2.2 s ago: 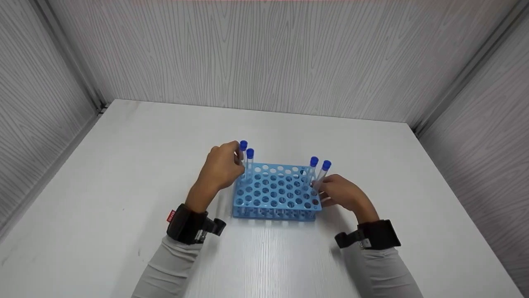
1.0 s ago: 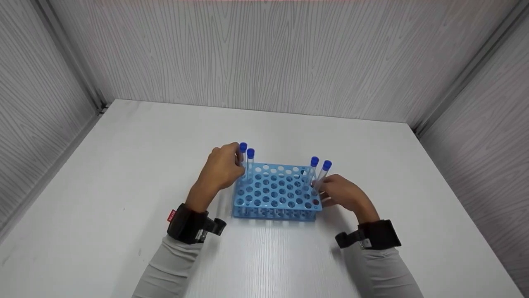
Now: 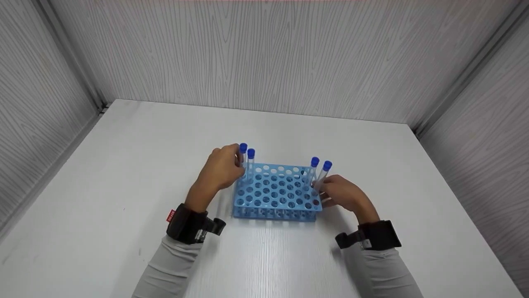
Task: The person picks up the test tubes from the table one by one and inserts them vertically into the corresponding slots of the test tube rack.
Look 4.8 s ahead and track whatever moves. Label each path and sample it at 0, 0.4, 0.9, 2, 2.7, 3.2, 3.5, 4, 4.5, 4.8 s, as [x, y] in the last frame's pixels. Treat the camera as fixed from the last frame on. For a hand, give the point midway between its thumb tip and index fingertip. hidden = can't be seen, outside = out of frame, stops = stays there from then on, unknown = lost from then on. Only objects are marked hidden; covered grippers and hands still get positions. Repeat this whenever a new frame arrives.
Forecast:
left hand: [239, 162] [239, 163] [238, 164] [232, 162] [231, 167] [232, 168] [231, 168] [230, 170] [229, 172] [229, 174]

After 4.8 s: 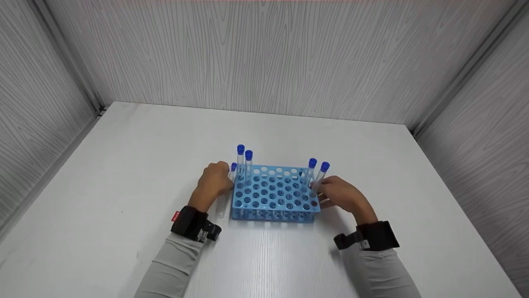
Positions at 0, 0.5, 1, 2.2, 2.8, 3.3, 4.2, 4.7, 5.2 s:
clear test tube with blue cap: [231, 179] [230, 179] [229, 179] [230, 179] [229, 176] [226, 171] [226, 165] [227, 161] [231, 154]
left hand: [227, 176] [225, 178] [225, 177] [225, 177] [224, 176] [223, 171] [222, 160] [224, 158] [226, 154]

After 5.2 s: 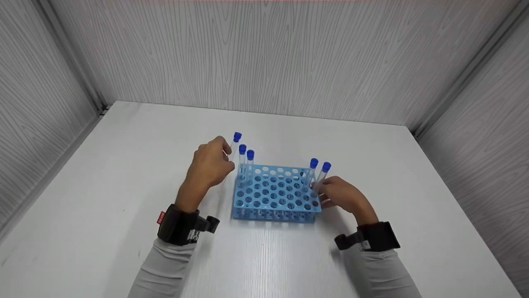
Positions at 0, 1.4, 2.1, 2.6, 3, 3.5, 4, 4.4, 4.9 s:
clear test tube with blue cap: [232, 154] [240, 155] [242, 158] [243, 165] [243, 169] stops
left hand: [228, 154] [235, 154] [237, 156] [238, 162] [238, 166] [237, 168] [238, 169] [238, 170] [236, 173]

